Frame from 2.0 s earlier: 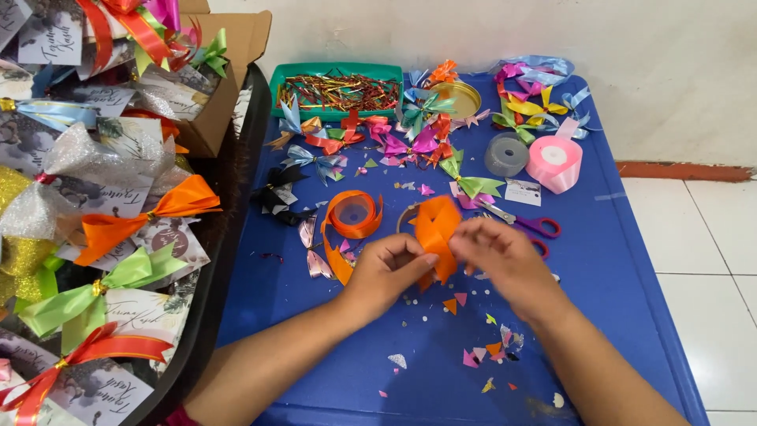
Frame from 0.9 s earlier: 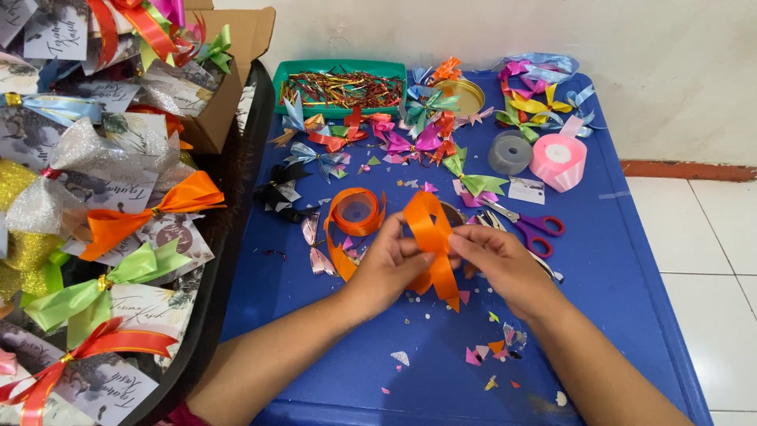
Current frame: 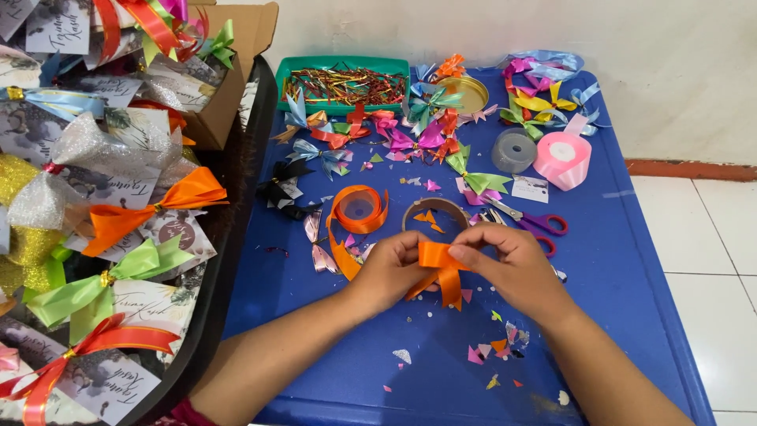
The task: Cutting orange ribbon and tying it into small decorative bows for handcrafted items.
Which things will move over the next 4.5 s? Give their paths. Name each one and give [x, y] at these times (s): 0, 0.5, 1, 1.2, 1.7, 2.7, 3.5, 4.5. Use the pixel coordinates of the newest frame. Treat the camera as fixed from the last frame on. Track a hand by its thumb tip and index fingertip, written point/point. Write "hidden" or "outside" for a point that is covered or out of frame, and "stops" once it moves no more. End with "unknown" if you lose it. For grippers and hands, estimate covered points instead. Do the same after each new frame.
short orange satin ribbon piece: [444, 263] [438, 262] [424, 229] [424, 226] [424, 226] [448, 243] [438, 264] [437, 266]
left hand: [435, 265]/[439, 254] [439, 263]/[445, 250] [428, 238]/[432, 222] [422, 234]/[427, 228] [423, 235]/[421, 229] [442, 262]/[437, 263] [438, 266]/[440, 254] [436, 258]/[438, 255]
right hand: [454, 252]/[450, 254] [446, 255]/[444, 248] [451, 239]/[448, 237] [444, 253]/[445, 252] [437, 267]/[437, 264] [463, 229]/[449, 224] [447, 249]/[448, 249] [448, 260]/[444, 251]

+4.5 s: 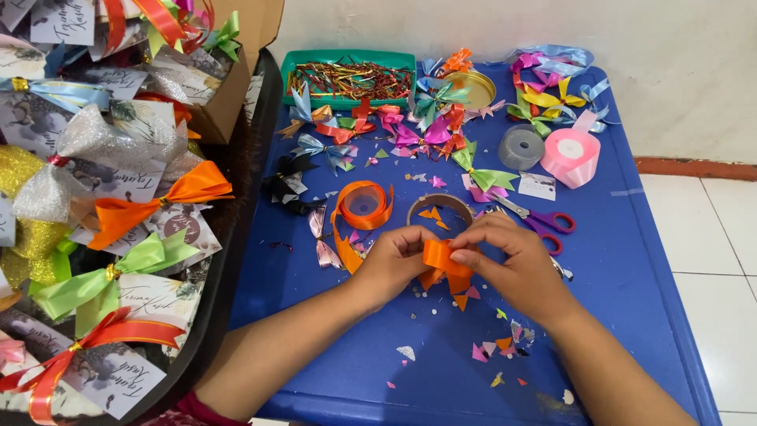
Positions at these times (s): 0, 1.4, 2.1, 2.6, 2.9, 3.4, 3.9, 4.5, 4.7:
short orange satin ribbon piece: [444, 262] [448, 265] [446, 266] [455, 253] [461, 253] [464, 256] [462, 260] [451, 266] [453, 268]
left hand: [442, 254]/[445, 251] [446, 262]/[449, 256] [442, 267]/[448, 256] [438, 255]/[439, 256] [441, 262]/[444, 263] [447, 269]/[452, 269] [449, 268]/[453, 267] [444, 266]/[452, 257] [446, 269]/[453, 260]
right hand: [456, 256]/[451, 247] [453, 252]/[449, 246] [455, 256]/[447, 244] [482, 232]/[469, 243] [505, 206]/[489, 227] [507, 203]/[487, 218] [485, 217]/[473, 230] [457, 262]/[457, 247] [460, 261]/[458, 254]

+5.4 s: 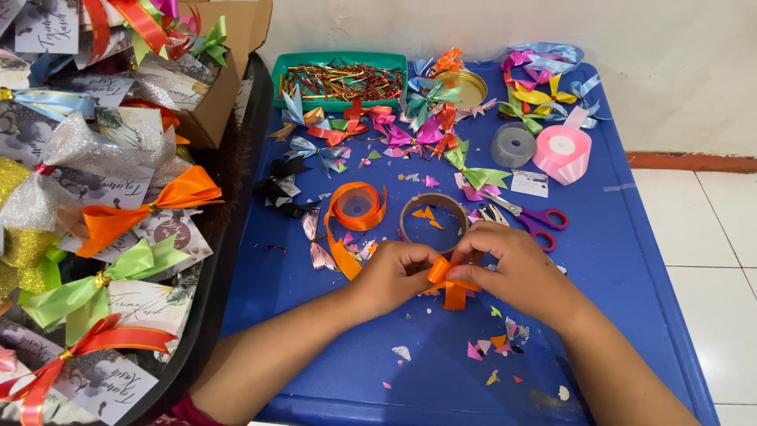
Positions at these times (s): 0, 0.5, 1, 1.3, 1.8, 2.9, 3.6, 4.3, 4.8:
short orange satin ribbon piece: [451, 278] [451, 280] [453, 276] [448, 275] [444, 260] [442, 255] [441, 259] [432, 235] [430, 233]
left hand: [440, 272]/[447, 272] [440, 274]/[445, 273] [442, 279]/[447, 276] [443, 262]/[448, 272] [439, 255]/[440, 262] [434, 254]/[432, 254] [438, 256]/[435, 257] [423, 233]/[424, 234] [423, 230]/[421, 231]
right hand: [449, 273]/[451, 265] [452, 276]/[453, 269] [453, 269]/[455, 268] [453, 274]/[451, 266] [459, 256]/[457, 237] [469, 241]/[465, 227] [465, 245]/[460, 237] [453, 249]/[453, 220] [457, 254]/[453, 230]

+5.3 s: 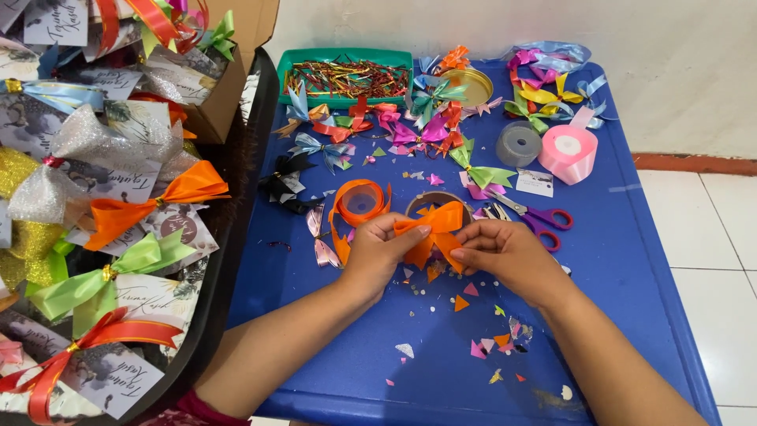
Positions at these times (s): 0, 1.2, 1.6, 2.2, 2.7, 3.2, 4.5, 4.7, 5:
short orange satin ribbon piece: [433, 232] [444, 252] [442, 252] [443, 250] [441, 243] [445, 242] [432, 227] [431, 229] [452, 246]
left hand: [423, 231]/[422, 229] [439, 251]/[435, 251] [434, 249]/[431, 249] [439, 249]/[434, 250] [442, 243]/[439, 245] [446, 251]/[441, 245] [429, 232]/[428, 237] [438, 235]/[437, 241] [451, 270]/[447, 275]
right hand: [458, 256]/[455, 244] [452, 246]/[448, 237] [457, 241]/[452, 234] [468, 228]/[460, 221] [451, 251]/[450, 219] [451, 246]/[453, 210] [467, 259]/[462, 245] [470, 255]/[462, 241] [485, 214]/[472, 196]

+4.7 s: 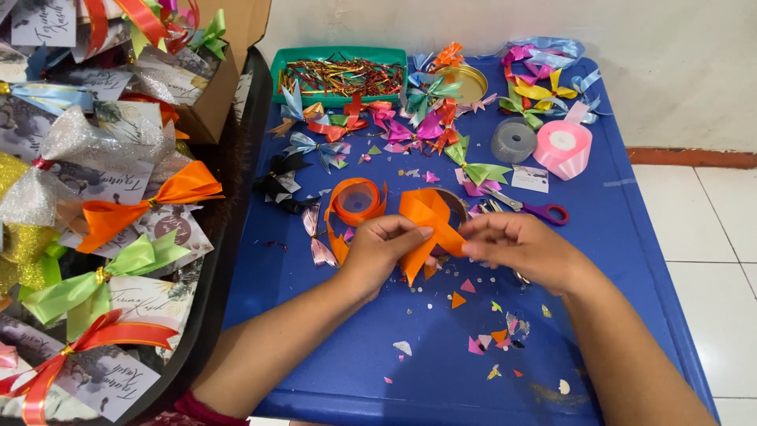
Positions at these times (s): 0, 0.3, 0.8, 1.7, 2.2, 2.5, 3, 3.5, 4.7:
short orange satin ribbon piece: [429, 227] [450, 244] [443, 254] [453, 242] [446, 248] [439, 255] [444, 262] [437, 259] [446, 259]
left hand: [436, 233]/[435, 238] [449, 268]/[445, 273] [434, 257]/[438, 250] [439, 253]/[441, 254] [435, 251]/[442, 248] [431, 248]/[438, 245] [441, 258]/[448, 253] [431, 249]/[438, 246] [433, 259]/[446, 259]
right hand: [468, 252]/[460, 239] [482, 211]/[470, 194] [463, 240]/[452, 229] [455, 244]/[454, 212] [450, 242]/[448, 210] [455, 248]/[439, 225] [456, 247]/[444, 219] [458, 250]/[435, 237] [448, 265]/[443, 246]

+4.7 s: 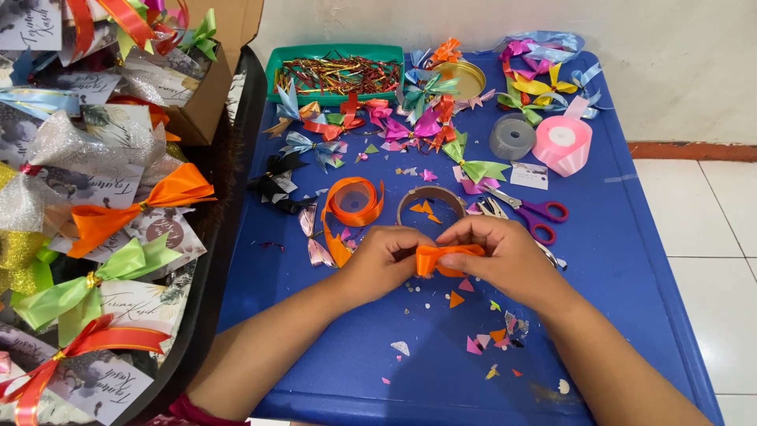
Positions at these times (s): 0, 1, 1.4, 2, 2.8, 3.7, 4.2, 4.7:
left hand: [429, 258]/[442, 257] [437, 262]/[442, 265] [433, 247]/[440, 251] [432, 251]/[438, 253] [434, 252]/[438, 258] [424, 266]/[419, 279] [431, 276]/[435, 276] [434, 271]/[429, 282]
right hand: [445, 264]/[440, 245] [448, 271]/[444, 256] [455, 249]/[449, 237] [450, 247]/[448, 237] [522, 184]/[509, 181] [372, 64]/[357, 62] [347, 84]/[354, 80] [356, 26]/[355, 25]

